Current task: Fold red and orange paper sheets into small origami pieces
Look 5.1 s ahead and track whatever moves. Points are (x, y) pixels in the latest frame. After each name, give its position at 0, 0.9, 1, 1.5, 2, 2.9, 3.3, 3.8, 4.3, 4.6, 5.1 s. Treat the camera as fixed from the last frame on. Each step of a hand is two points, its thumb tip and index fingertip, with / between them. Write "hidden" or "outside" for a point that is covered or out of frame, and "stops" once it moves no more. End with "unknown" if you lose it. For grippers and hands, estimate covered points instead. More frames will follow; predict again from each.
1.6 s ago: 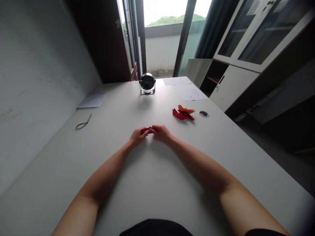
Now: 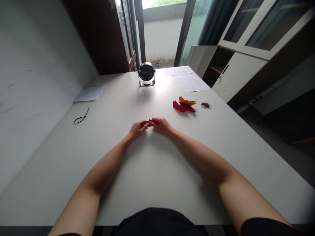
left hand: (149, 124)/(150, 125) (149, 124)/(150, 126) (149, 124)/(150, 126) (147, 122)/(148, 126) stops
right hand: (150, 123)/(154, 126) (151, 123)/(155, 126) (150, 123)/(155, 126) (150, 123)/(155, 126) (151, 121)/(153, 125) (151, 119)/(153, 124) (153, 118)/(156, 125) (154, 117)/(157, 125) (153, 117)/(156, 125) (153, 118)/(154, 124) (152, 119)/(151, 124)

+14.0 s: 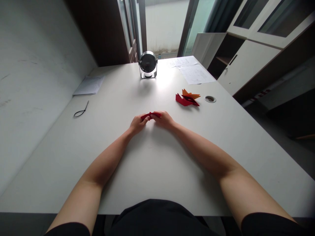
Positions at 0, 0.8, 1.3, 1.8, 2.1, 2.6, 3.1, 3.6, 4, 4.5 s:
right hand: (152, 116)/(151, 119) (152, 116)/(151, 119) (152, 116)/(152, 119) (152, 115)/(153, 119) (154, 112)/(156, 118) (157, 108)/(159, 117) (159, 108)/(160, 116) (154, 114)/(153, 117) (154, 115)/(151, 114) (153, 116)/(150, 115)

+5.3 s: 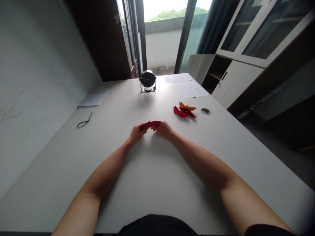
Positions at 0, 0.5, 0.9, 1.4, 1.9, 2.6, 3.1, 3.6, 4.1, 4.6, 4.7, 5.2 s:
red origami paper piece: (150, 124) (149, 124) (148, 124) (147, 123) (146, 124) (144, 125) (146, 125) (168, 111) (173, 112) (175, 115) stops
left hand: (148, 128)/(149, 128) (147, 127)/(148, 127) (146, 125)/(146, 124) (143, 123)/(145, 125) (143, 123)/(144, 125) (139, 121)/(139, 124) (139, 121)/(138, 127) (136, 121)/(137, 125) (139, 122)/(140, 125) (147, 130)/(145, 121) stops
right hand: (152, 127)/(150, 126) (153, 126)/(151, 125) (153, 126)/(153, 127) (152, 128)/(152, 130) (151, 129)/(152, 132) (152, 126)/(150, 127) (154, 125)/(153, 127) (173, 113)/(171, 115) (174, 113)/(173, 112) (153, 131)/(152, 119) stops

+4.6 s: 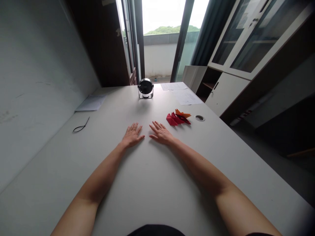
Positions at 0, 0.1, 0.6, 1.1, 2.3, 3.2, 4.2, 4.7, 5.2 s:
red origami paper piece: (171, 121) (171, 121) (171, 121) (171, 121) (171, 121) (170, 119) (148, 132) (144, 132) (139, 136)
left hand: (144, 136)/(142, 126) (145, 136)/(143, 127) (145, 137)/(144, 127) (145, 138)/(144, 126) (145, 138)/(144, 127) (140, 133)/(142, 131) (143, 133)/(143, 134) (140, 128)/(141, 131) (133, 125)/(134, 130)
right hand: (150, 136)/(150, 125) (150, 137)/(149, 126) (150, 138)/(149, 127) (149, 138)/(149, 127) (149, 139)/(148, 128) (168, 122)/(169, 118) (154, 133)/(153, 134) (153, 135)/(151, 136) (151, 138)/(151, 138)

